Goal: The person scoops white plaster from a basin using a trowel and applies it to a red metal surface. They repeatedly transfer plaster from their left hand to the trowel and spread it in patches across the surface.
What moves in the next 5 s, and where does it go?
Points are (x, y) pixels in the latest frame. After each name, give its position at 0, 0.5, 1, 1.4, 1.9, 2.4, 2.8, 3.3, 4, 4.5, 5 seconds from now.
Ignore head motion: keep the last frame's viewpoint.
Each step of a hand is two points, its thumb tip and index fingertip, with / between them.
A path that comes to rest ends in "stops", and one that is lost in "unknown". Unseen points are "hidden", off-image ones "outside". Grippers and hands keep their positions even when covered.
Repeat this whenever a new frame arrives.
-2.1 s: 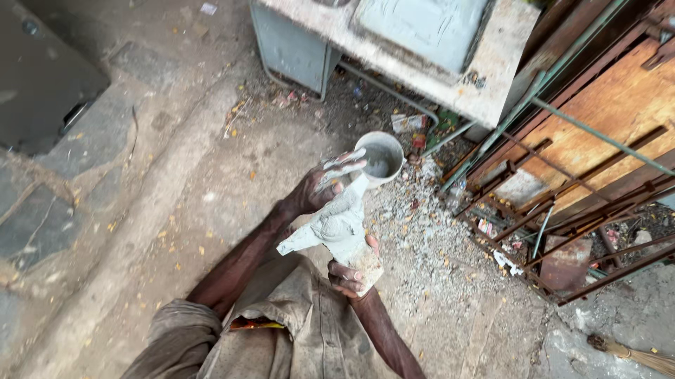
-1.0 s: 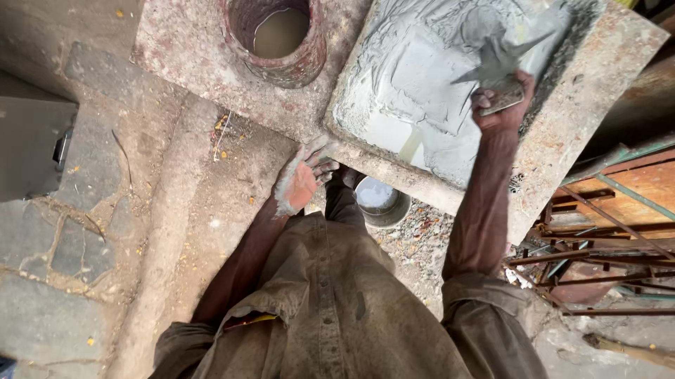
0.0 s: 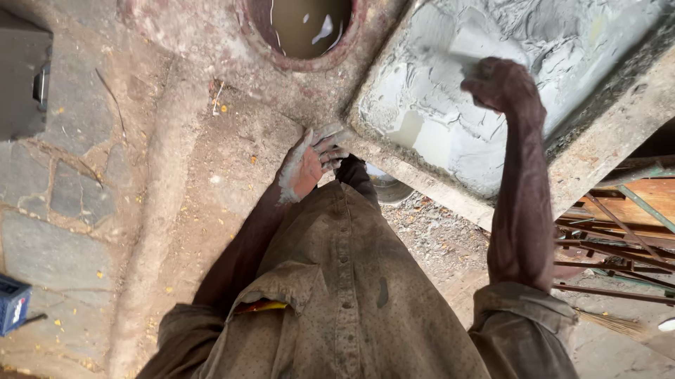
T-shaped plaster trowel: (472, 65) (437, 62) (449, 60) (481, 105) (463, 115) (428, 114) (501, 79) (442, 89) (485, 85) (468, 59) (451, 93)
left hand: (309, 134)/(332, 124) (304, 130)/(331, 124) (302, 126)/(329, 118) (313, 122)/(342, 118) (312, 115)/(340, 117) (303, 111)/(329, 111) (306, 120)/(333, 117) (318, 134)/(334, 121) (332, 124)/(357, 133) (335, 123)/(358, 129) (345, 121)/(368, 127)
right hand: (461, 83)/(472, 69) (421, 88)/(426, 85) (441, 94)/(448, 82) (472, 118)/(478, 122) (480, 94)/(448, 94) (450, 111)/(403, 93) (533, 66)/(506, 57) (415, 109)/(443, 81) (460, 120)/(482, 92) (449, 88)/(480, 50) (440, 108)/(451, 80)

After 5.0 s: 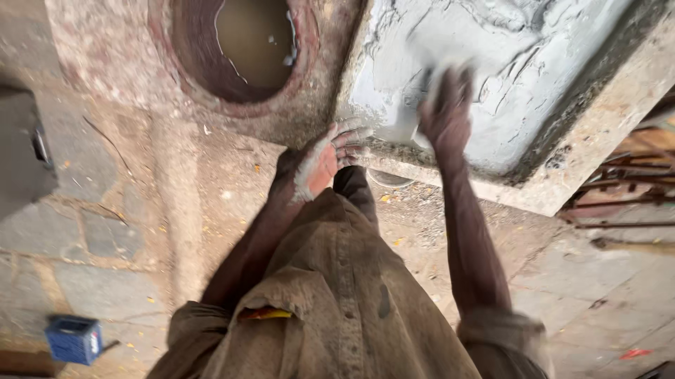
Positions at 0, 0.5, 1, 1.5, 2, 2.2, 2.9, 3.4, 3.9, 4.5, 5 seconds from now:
T-shaped plaster trowel: (443, 65) (426, 91) (475, 117) (418, 109) (480, 29) (455, 96) (532, 137) (467, 100) (466, 96) (469, 102) (470, 103)
left hand: (334, 127)/(360, 124) (325, 111)/(351, 109) (395, 40)/(413, 55) (354, 20)/(441, 6) (322, 35)/(387, 30) (329, 58)/(377, 60) (425, 45)/(477, 67) outside (306, 93)/(357, 82) (303, 127)/(348, 119) (305, 127)/(346, 120)
right hand: (434, 83)/(440, 52) (412, 128)/(427, 98) (455, 153)/(490, 106) (404, 158)/(430, 107) (449, 71)/(481, 29) (437, 118)/(452, 95) (528, 181)/(525, 138) (450, 146)/(473, 95) (450, 126)/(473, 91) (461, 131)/(469, 103) (460, 135)/(476, 107)

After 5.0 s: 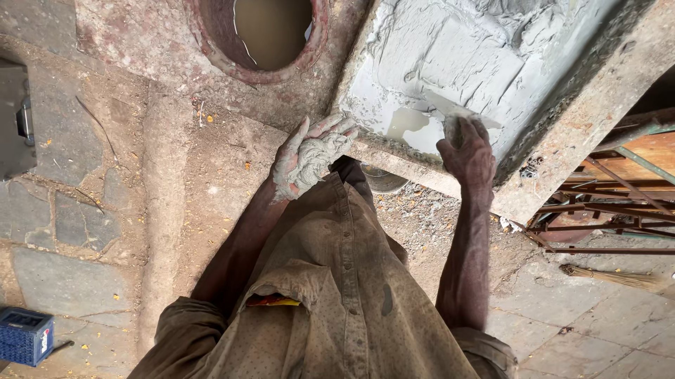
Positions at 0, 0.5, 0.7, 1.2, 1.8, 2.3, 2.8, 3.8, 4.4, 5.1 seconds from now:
T-shaped plaster trowel: (456, 116) (453, 117) (488, 117) (448, 114) (469, 96) (487, 71) (476, 49) (446, 105) (486, 119) (467, 101)
left hand: (304, 117)/(342, 116) (304, 121)/(341, 120) (307, 118)/(344, 119) (309, 119)/(345, 119) (313, 115)/(348, 116) (310, 120)/(344, 119) (312, 115)/(347, 116) (315, 107)/(350, 110) (353, 65)/(377, 68) (428, 10)/(495, 12)
right hand: (445, 145)/(461, 121) (448, 146)/(450, 126) (474, 140)/(484, 119) (438, 148)/(447, 118) (459, 122)/(473, 98) (478, 103)/(487, 86) (443, 95)/(468, 65) (434, 125)/(443, 98) (487, 132)/(493, 104) (451, 142)/(472, 107)

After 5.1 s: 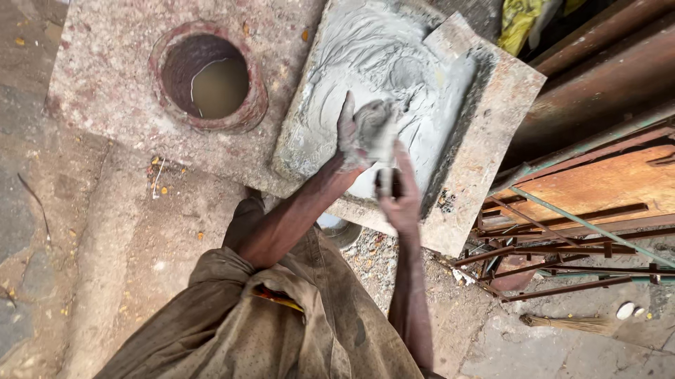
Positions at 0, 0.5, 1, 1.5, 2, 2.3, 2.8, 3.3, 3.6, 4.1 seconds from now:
T-shaped plaster trowel: (387, 153) (378, 155) (394, 160) (376, 184) (353, 146) (337, 156) (391, 197) (357, 293) (344, 324) outside
left hand: (348, 91)/(396, 92) (312, 56)/(373, 51) (342, 73)/(386, 98) (378, 116)/(387, 116) (342, 85)/(378, 94) (301, 67)/(358, 73) (360, 127)/(382, 137) (361, 154)/(400, 209) (364, 245)/(375, 296) outside
right hand: (381, 186)/(392, 157) (381, 186)/(395, 149) (402, 180)/(395, 151) (400, 210)/(372, 180) (342, 188)/(365, 144) (327, 191)/(351, 147) (378, 232)/(381, 205) (342, 322)/(353, 296) (322, 352)/(338, 328) outside

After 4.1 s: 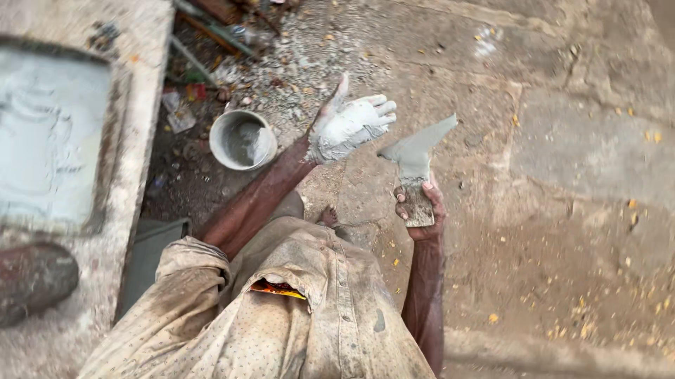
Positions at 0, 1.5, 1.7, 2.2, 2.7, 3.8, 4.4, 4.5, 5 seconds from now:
T-shaped plaster trowel: (415, 168) (624, 116) (672, 112) outside outside outside outside outside outside
left hand: (340, 76)/(387, 97) outside outside outside outside outside outside outside outside
right hand: (428, 187)/(420, 172) (625, 150)/(622, 112) outside/(673, 104) outside outside outside outside outside outside

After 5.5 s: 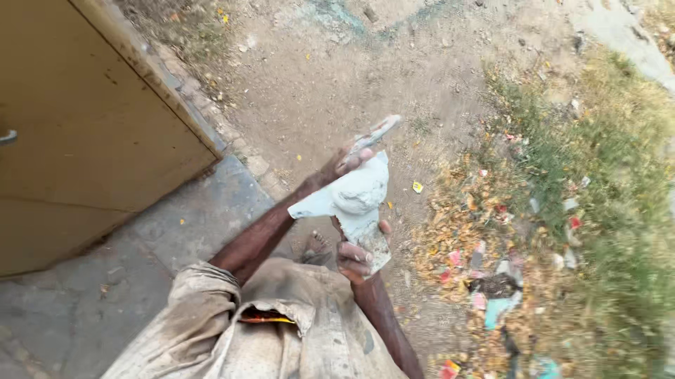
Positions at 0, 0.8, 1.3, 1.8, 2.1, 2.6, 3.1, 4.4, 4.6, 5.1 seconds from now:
T-shaped plaster trowel: (356, 208) outside outside outside outside outside outside outside outside outside
left hand: (360, 139)/(382, 114) outside outside outside outside outside outside outside outside outside
right hand: (380, 225)/(337, 212) (392, 0)/outside outside outside outside outside outside outside outside outside

